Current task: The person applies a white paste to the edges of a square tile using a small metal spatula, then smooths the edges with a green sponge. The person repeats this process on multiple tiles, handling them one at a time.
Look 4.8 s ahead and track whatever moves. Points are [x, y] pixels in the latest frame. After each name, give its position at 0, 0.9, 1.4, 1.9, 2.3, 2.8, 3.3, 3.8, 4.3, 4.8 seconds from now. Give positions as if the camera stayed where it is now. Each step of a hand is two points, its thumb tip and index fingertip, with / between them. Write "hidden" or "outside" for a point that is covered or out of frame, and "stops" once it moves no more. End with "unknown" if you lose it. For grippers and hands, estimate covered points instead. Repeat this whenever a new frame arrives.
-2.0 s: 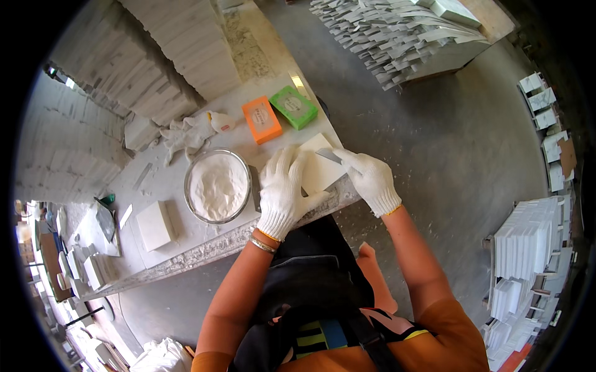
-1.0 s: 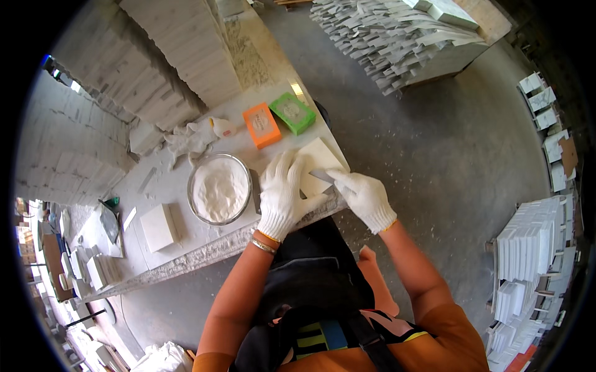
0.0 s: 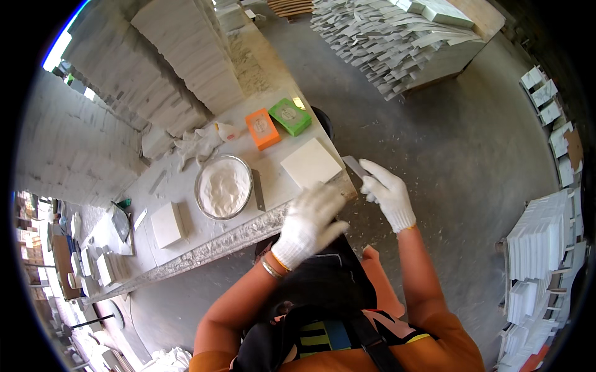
white square tile: [312, 165] [311, 164] [315, 162] [312, 165] [312, 165] [312, 165] [307, 158] [312, 162] [306, 228] [298, 241]
small metal spatula: [356, 167] [325, 168] [365, 165] [373, 183] [297, 222] [265, 204] [243, 197] stops
left hand: [342, 227]/[340, 197] [313, 197]/[297, 169] [331, 202]/[324, 168] [335, 231]/[335, 198] [311, 232]/[315, 232] [250, 245]/[267, 252] [252, 250]/[270, 254] [267, 237]/[281, 232] [299, 237]/[304, 213] [291, 261]/[296, 229]
right hand: [368, 179]/[363, 164] [337, 176]/[331, 162] [374, 178]/[370, 166] [381, 198]/[378, 183] [313, 244]/[309, 214] [287, 223]/[279, 192] [282, 183]/[292, 157] [314, 188]/[324, 150] [315, 247]/[331, 194] [357, 201]/[370, 173]

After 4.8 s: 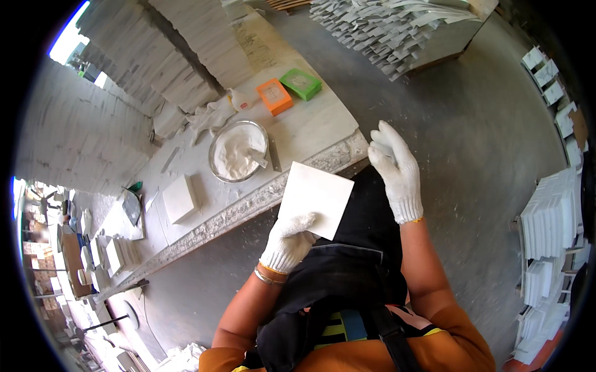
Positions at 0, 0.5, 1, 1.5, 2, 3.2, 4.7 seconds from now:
white square tile: [316, 199] [311, 201] [312, 205] [307, 200] [303, 197] [271, 208] [250, 190]
left hand: [310, 218]/[313, 189] [304, 218]/[313, 191] [306, 221]/[311, 196] [304, 216]/[305, 192] [300, 212]/[301, 191] [267, 220]/[280, 199] [244, 203]/[247, 189]
right hand: [372, 151]/[381, 126] [352, 190]/[356, 154] [357, 165]/[357, 142] [353, 178]/[340, 172] [326, 202]/[322, 193] [287, 206]/[282, 189] [273, 150]/[266, 147]

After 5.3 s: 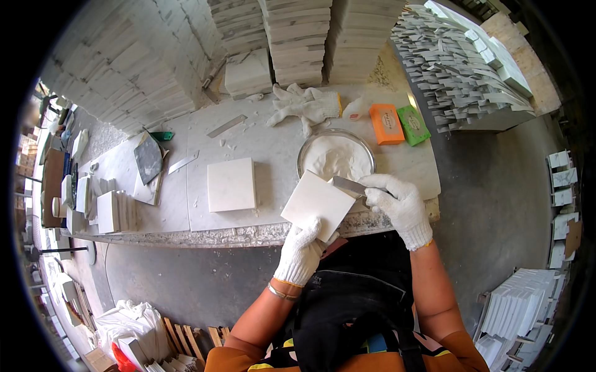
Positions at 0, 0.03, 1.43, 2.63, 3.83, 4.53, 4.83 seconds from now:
white square tile: [318, 206] [318, 206] [319, 207] [300, 208] [304, 203] [316, 204] [318, 204]
small metal spatula: [350, 186] [350, 186] [369, 172] stops
small white glue bottle: [355, 110] [355, 110] [355, 110] [348, 107] [387, 204] [381, 205] [378, 198]
left hand: [316, 221]/[312, 201] [316, 221]/[312, 201] [319, 224]/[316, 203] [297, 222]/[300, 213] [303, 219]/[298, 202] [314, 219]/[309, 200] [317, 220]/[311, 201]
right hand: [371, 193]/[363, 183] [371, 193]/[363, 183] [383, 179]/[378, 170] [341, 107]/[346, 105] [375, 211]/[370, 185] [375, 210]/[371, 196] [372, 205]/[368, 191]

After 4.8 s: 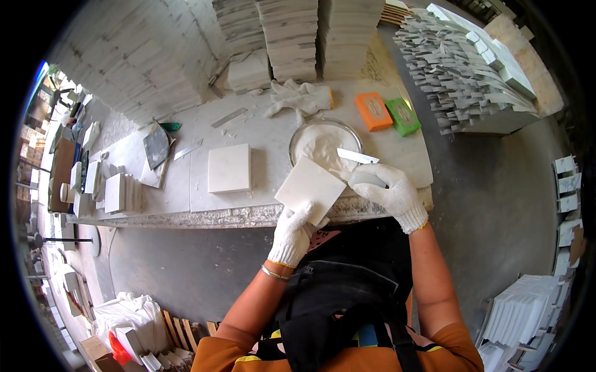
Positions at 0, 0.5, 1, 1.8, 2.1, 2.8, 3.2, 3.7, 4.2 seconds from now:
small white glue bottle: [363, 179] [359, 176] [359, 175] [358, 175] [357, 174] [381, 131] [350, 104] [344, 104] [344, 104]
left hand: [308, 204]/[305, 188] [308, 205]/[307, 190] [309, 205]/[306, 189] [309, 205]/[306, 189] [309, 205]/[307, 189] [309, 207]/[307, 193] [310, 210]/[311, 196] [312, 208]/[315, 197] [306, 206]/[305, 191]
right hand: [359, 188]/[357, 176] [354, 185]/[350, 174] [353, 185]/[350, 174] [352, 184]/[350, 172] [352, 183]/[349, 171] [378, 136]/[383, 126] [348, 111]/[356, 102] [364, 122]/[368, 110] [360, 161]/[356, 153]

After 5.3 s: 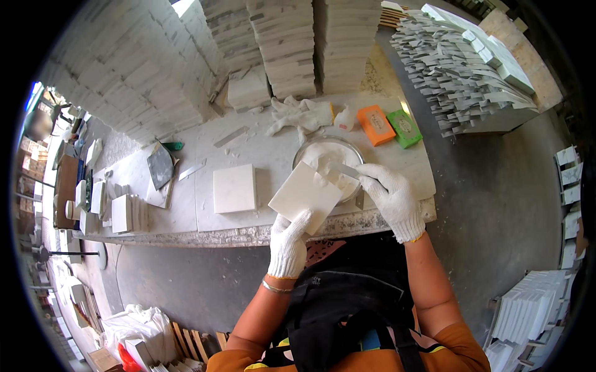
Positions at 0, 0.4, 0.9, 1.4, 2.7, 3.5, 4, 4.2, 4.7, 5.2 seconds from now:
white square tile: [304, 197] [301, 167] [387, 196] [420, 178] [420, 180] [418, 183] stops
small metal spatula: [348, 172] [360, 178] [434, 196] [459, 202] [421, 157] [427, 160] [430, 161] stops
green sanding sponge: [404, 128] [404, 128] [404, 128] [404, 128] [423, 126] [438, 179] [437, 188] [438, 173] [438, 178] [437, 185]
left hand: [306, 213]/[302, 197] [300, 185]/[294, 175] [378, 205]/[376, 190] [418, 180]/[409, 168] [403, 183]/[405, 175] [403, 171]/[410, 159] stops
right hand: [364, 180]/[362, 167] [370, 188]/[370, 171] [433, 206]/[432, 196] [456, 216]/[453, 207] [422, 144]/[428, 123] [437, 191]/[440, 175] [433, 200]/[444, 176] [433, 190]/[444, 169] [435, 192]/[442, 172] [437, 197]/[443, 176]

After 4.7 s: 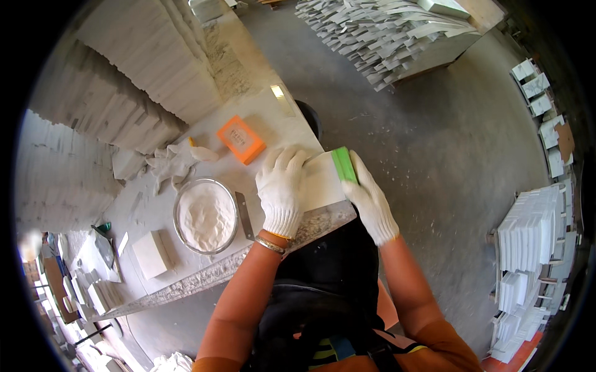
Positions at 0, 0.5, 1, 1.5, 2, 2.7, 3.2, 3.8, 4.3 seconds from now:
small metal spatula: [318, 159] [319, 159] [315, 160] [305, 199] [295, 240] [338, 224] [345, 163] [331, 162] [343, 197]
green sanding sponge: [344, 166] [344, 176] [338, 172] [346, 150] [251, 178] [259, 185] [247, 178] stops
left hand: [301, 171]/[304, 154] [300, 172]/[302, 155] [300, 172]/[304, 154] [303, 185]/[309, 169] [294, 256]/[302, 247] [330, 254]/[335, 246] [321, 204]/[315, 177] [323, 206]/[310, 176] unknown
right hand: [344, 185]/[353, 153] [346, 192]/[354, 158] [341, 191]/[351, 157] [349, 164]/[356, 137] [251, 195]/[258, 157] [338, 229]/[330, 231] [354, 169]/[347, 158] [339, 167]/[331, 157] [355, 200]/[344, 187]

